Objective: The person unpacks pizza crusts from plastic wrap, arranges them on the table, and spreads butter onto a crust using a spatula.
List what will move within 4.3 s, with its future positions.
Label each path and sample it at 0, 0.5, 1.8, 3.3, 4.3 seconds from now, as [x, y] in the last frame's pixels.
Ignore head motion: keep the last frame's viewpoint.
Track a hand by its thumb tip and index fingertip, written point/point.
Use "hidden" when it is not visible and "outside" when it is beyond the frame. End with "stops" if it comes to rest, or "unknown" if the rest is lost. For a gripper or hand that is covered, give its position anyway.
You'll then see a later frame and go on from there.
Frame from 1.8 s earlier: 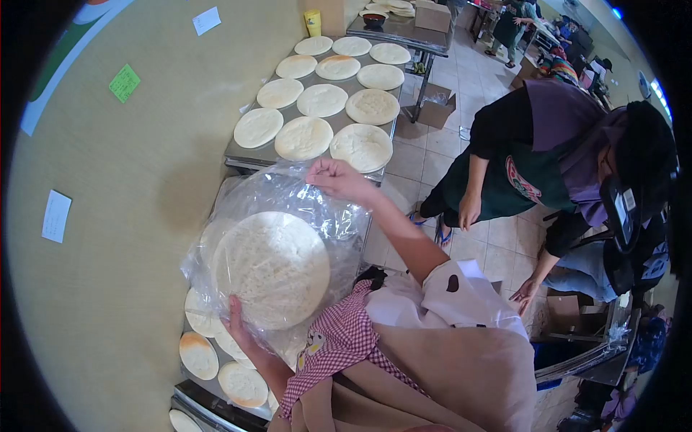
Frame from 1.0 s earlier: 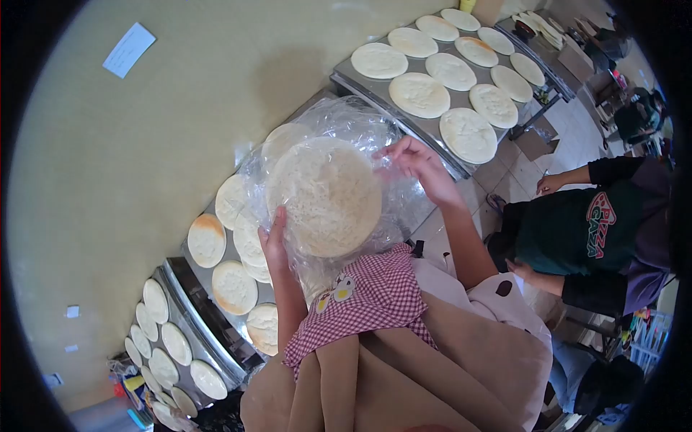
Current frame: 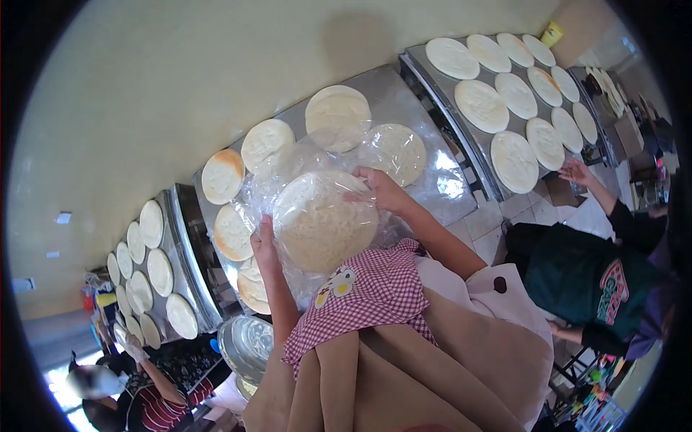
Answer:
clear plastic bag: [319, 200] [303, 197] [274, 223] [264, 178] [260, 179]
clear plastic bag: [398, 153] [398, 153] [398, 153] [328, 202] [314, 188]
round pale pizza crust: [324, 220] [323, 219] [347, 106] [340, 109] [340, 109]
round pale pizza crust: [394, 154] [394, 154] [394, 154] [330, 191] [277, 195]
left hand: [265, 218]/[271, 212] [261, 218]/[271, 219] [221, 252]/[229, 250] [262, 197]/[273, 193] [239, 213]/[257, 201]
right hand: [346, 199]/[345, 185] [327, 183]/[323, 171] [352, 104]/[351, 91] [318, 177]/[302, 153] [371, 163]/[371, 157]

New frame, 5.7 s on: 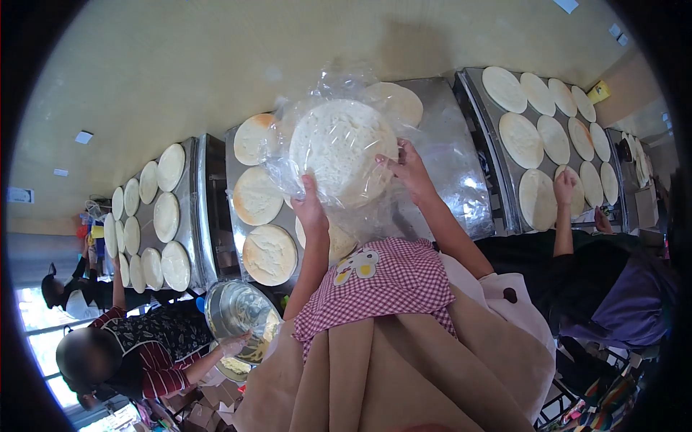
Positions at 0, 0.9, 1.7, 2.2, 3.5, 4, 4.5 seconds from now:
clear plastic bag: [319, 135] [345, 152] [310, 219] [346, 330] [387, 417] [349, 384] [345, 359]
clear plastic bag: [346, 162] [377, 159] [324, 197] [367, 293] [389, 409] [354, 382] [348, 359]
round pale pizza crust: [343, 153] [389, 189] [419, 167] [419, 167] hidden hidden hidden
large open cardboard box: hidden hidden [333, 401] [333, 401] [333, 401] [336, 396] [332, 371]
left hand: [305, 175]/[300, 168] [332, 171]/[336, 173] [304, 237]/[302, 230] [381, 355]/[365, 353] [437, 416]/[435, 411] [414, 389]/[419, 396] [400, 377]/[404, 376]
right hand: [379, 157]/[388, 141] [417, 186]/[411, 162] [412, 186]/[404, 123] [356, 322]/[330, 311] [383, 415]/[371, 416] [345, 386]/[339, 388] [339, 372]/[331, 373]

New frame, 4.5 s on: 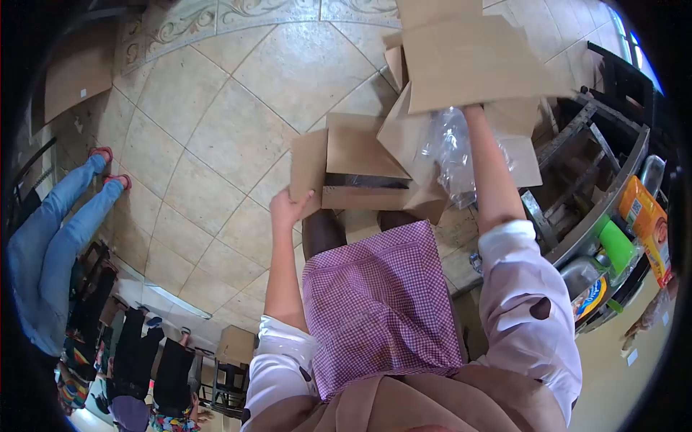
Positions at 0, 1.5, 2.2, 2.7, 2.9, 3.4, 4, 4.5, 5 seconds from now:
clear plastic bag: [452, 151] [510, 171] hidden hidden hidden hidden hidden hidden hidden
clear plastic bag: [454, 167] [506, 191] hidden hidden hidden hidden hidden hidden hidden
large open cardboard box: [460, 92] [573, 83] outside outside outside outside outside outside hidden
small open cardboard box: [357, 167] [89, 78] hidden hidden hidden hidden hidden hidden hidden
right hand: [440, 90]/[451, 72] [530, 291]/[532, 276] [646, 109]/[632, 114] unknown

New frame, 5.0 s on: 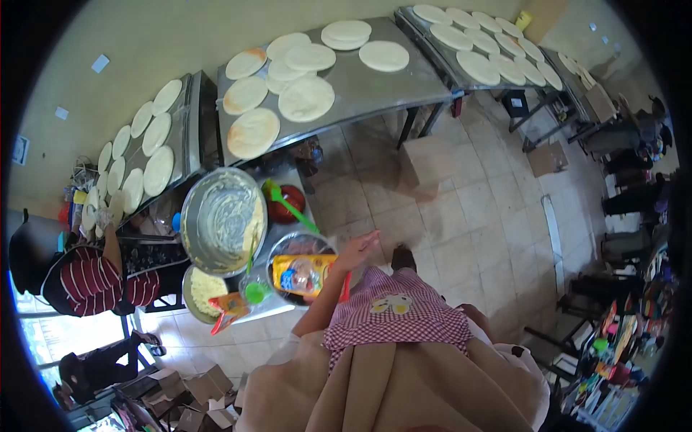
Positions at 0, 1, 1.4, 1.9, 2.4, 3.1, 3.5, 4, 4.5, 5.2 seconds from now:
round pale pizza crust: [348, 31] [348, 31] [348, 32] [378, 24] [380, 27] [422, 77] [416, 54] [329, 35] stops
round pale pizza crust: hidden [345, 33] [345, 36] [376, 28] [376, 32] [417, 86] [405, 70] stops
round pizza crust with browned edge: hidden [341, 29] [341, 31] [370, 22] stops
round pale pizza crust: [310, 57] [310, 57] [310, 57] [310, 57] [310, 57] [310, 57] [310, 57] [311, 54] [349, 68] [341, 60]
round pale pizza crust: [291, 67] [291, 67] [291, 67] [291, 67] [291, 67] [291, 67] [291, 67] [291, 67] [291, 67] [294, 50]
left hand: [376, 239]/[379, 227] [339, 50]/[338, 51] [329, 27]/[318, 29] [359, 22]/[352, 20] [374, 54]/[362, 50] [392, 78]/[387, 79] [378, 66]/[375, 63] [300, 56]/[286, 54] [314, 77]/[295, 67] [301, 117]/[296, 121]
right hand: [457, 309]/[456, 305] [370, 27]/[375, 34] [356, 32]/[365, 36] [389, 26]/[399, 27] [391, 22]/[402, 24] [437, 83]/[445, 90] [429, 56]/[436, 53] [342, 41]/[348, 40] [363, 52]/[369, 51] [314, 56]/[323, 52]

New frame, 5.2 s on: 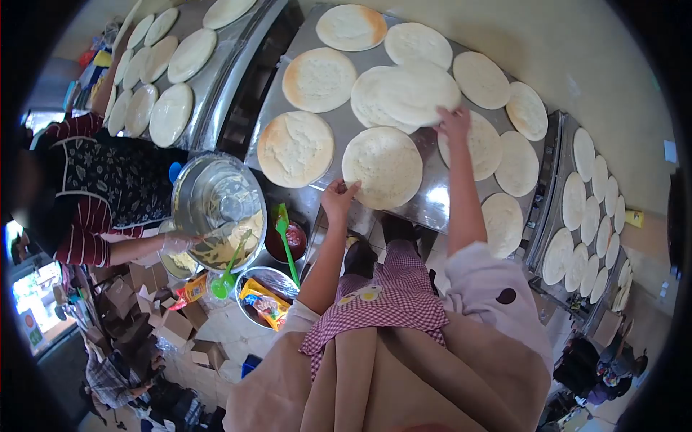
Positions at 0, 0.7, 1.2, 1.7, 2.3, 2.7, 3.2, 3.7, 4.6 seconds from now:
round pale pizza crust: [419, 93] [455, 196] stops
round dimpled pizza crust: [382, 167] [362, 175] [268, 323] [250, 351] [249, 313] [248, 291] [252, 300] [232, 296] [257, 220]
light green spatula: [238, 251] [238, 251] [238, 251] [249, 222] [259, 204] [261, 215] [246, 221] [229, 221] [294, 231]
left hand: [359, 184]/[351, 179] [338, 212]/[328, 192] [249, 310]/[256, 286] [251, 357]/[253, 339] [233, 311]/[233, 292] [233, 299]/[233, 281] [239, 311]/[238, 294] [223, 303]/[222, 287] [240, 231]/[245, 211]
right hand: [437, 110]/[452, 110] [375, 171]/[362, 151] [232, 282]/[224, 274] [230, 240]/[226, 238] [240, 215]/[240, 211] [245, 222]/[245, 218] [231, 230]/[233, 225] [214, 233]/[215, 230] [292, 251]/[286, 246]

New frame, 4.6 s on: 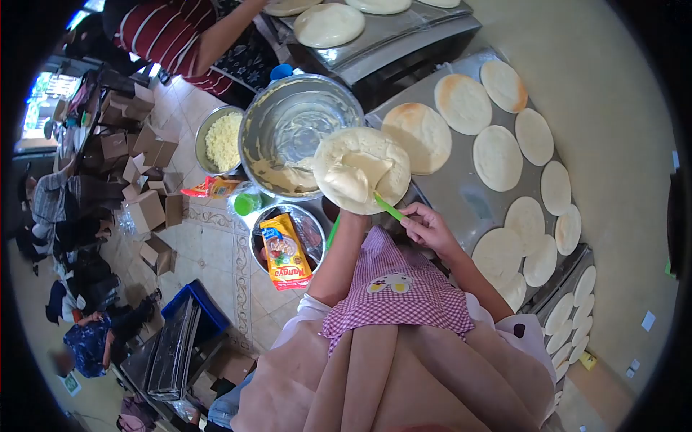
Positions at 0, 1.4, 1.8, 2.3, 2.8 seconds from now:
round dimpled pizza crust: [362, 171] [369, 162] [391, 146] [391, 156] [404, 161]
light green spatula: [381, 201] [472, 117] [434, 159] [450, 173] [486, 179]
left hand: [344, 168]/[358, 156] [346, 159]/[361, 148] [369, 139]/[388, 130] [373, 142]/[390, 133] [386, 150]/[405, 142]
right hand: [406, 219]/[400, 212] [481, 140]/[484, 132] [462, 177]/[458, 166] [481, 201]/[473, 193] [497, 205]/[499, 199]

